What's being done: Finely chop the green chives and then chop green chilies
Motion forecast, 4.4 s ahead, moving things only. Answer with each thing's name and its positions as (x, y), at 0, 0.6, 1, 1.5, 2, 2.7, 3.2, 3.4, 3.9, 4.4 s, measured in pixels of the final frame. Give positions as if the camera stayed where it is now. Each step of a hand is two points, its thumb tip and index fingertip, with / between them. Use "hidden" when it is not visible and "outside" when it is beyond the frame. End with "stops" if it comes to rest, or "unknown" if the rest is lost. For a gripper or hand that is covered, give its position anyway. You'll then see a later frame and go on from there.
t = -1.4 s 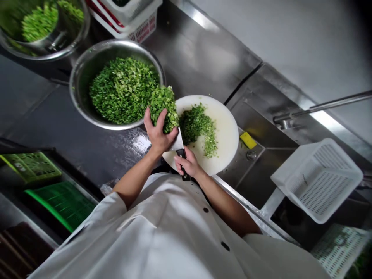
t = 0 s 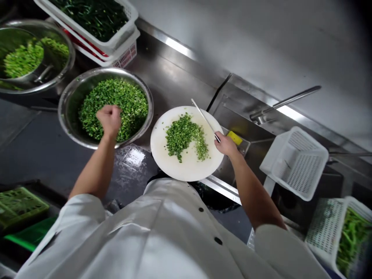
steel cleaver with black handle: (205, 120) (203, 137) (203, 147) (222, 165) (192, 171) (189, 161) (145, 148) (192, 145) (183, 124) (212, 133)
pile of chopped greens: (185, 136) (185, 142) (182, 141) (191, 143) (189, 141) (185, 138) (173, 138) (173, 138) (179, 138) (180, 141)
left hand: (116, 107)/(121, 112) (172, 126)/(172, 122) (178, 121)/(178, 121) (193, 156)/(181, 138) (197, 160)/(193, 148) (190, 152)/(186, 140) (109, 95)/(104, 95) (113, 103)/(118, 108) (162, 127)/(164, 122) (171, 124)/(169, 121)
right hand: (216, 140)/(214, 137) (222, 157)/(218, 150) (210, 174)/(208, 165) (224, 185)/(223, 189) (192, 180)/(192, 182) (186, 176)/(188, 177) (157, 168)/(161, 168) (198, 172)/(199, 173) (199, 142)/(197, 138) (222, 156)/(222, 152)

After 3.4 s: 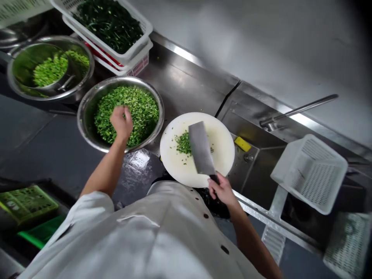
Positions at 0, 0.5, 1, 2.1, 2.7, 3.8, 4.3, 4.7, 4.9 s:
steel cleaver with black handle: (202, 151) (193, 129) (222, 140) (196, 163) (164, 147) (213, 145) (190, 144) (182, 155) (175, 163)
pile of chopped greens: (184, 143) (189, 144) (189, 147) (192, 146) (156, 123) hidden hidden hidden hidden
left hand: (129, 110)/(132, 114) (172, 132)/(174, 127) (181, 130)/(179, 126) (202, 155)/(193, 141) (166, 130)/(156, 116) (177, 135)/(177, 128) (181, 145)/(171, 138) (174, 146)/(166, 139) (166, 155)/(158, 148)
right hand: (208, 179)/(209, 180) (208, 148)/(206, 144) (232, 163)/(232, 159) (197, 179)/(194, 183) (162, 154)/(166, 157) (212, 163)/(215, 165) (200, 161)/(202, 159) (189, 174)/(193, 171) (186, 185)/(186, 181)

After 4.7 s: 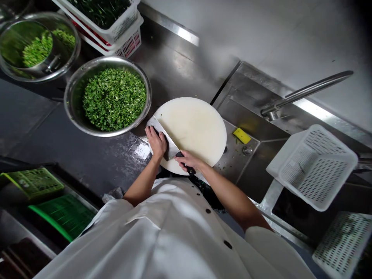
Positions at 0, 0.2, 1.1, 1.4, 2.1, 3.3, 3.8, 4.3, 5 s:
steel cleaver with black handle: (166, 141) (157, 149) (258, 177) (308, 136) (264, 155) (235, 122) (241, 120) (247, 113) (250, 186)
left hand: (160, 132)/(152, 125) (150, 141)/(143, 134) (126, 91)/(126, 97) (207, 123)/(199, 125) (262, 103)/(259, 105) unknown
right hand: (172, 160)/(177, 157) (165, 170)/(168, 167) (252, 162)/(249, 163) (298, 130)/(302, 131) (262, 167)/(258, 170) (235, 135)/(238, 136) (251, 125)/(248, 121) (259, 121)/(257, 115) (246, 190)/(245, 184)

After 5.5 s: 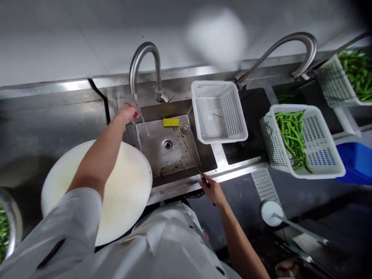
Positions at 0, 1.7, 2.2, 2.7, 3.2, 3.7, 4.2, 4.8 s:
steel cleaver with black handle: (199, 170) (196, 176) (195, 171) (142, 157) (95, 171) stops
left hand: (138, 110)/(139, 110) (144, 103)/(143, 109) (151, 135)/(147, 137) unknown
right hand: (200, 182)/(199, 173) (199, 185)/(196, 176) (200, 184)/(197, 176) (166, 176)/(161, 166) (141, 103)/(132, 108) (140, 129)/(137, 132) (147, 168)/(147, 172) (143, 102)/(140, 105)

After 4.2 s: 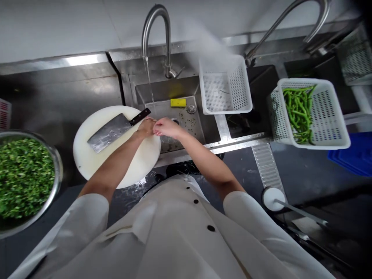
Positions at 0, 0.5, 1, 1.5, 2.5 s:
yellow sponge: (178, 102) (178, 102) (178, 102) (178, 102) (170, 110)
left hand: (158, 128)/(157, 129) (165, 139)/(166, 136) (167, 137)/(170, 135) (166, 137)/(170, 135) (163, 137)/(169, 133)
right hand: (157, 128)/(157, 129) (153, 72)/(151, 74) unknown

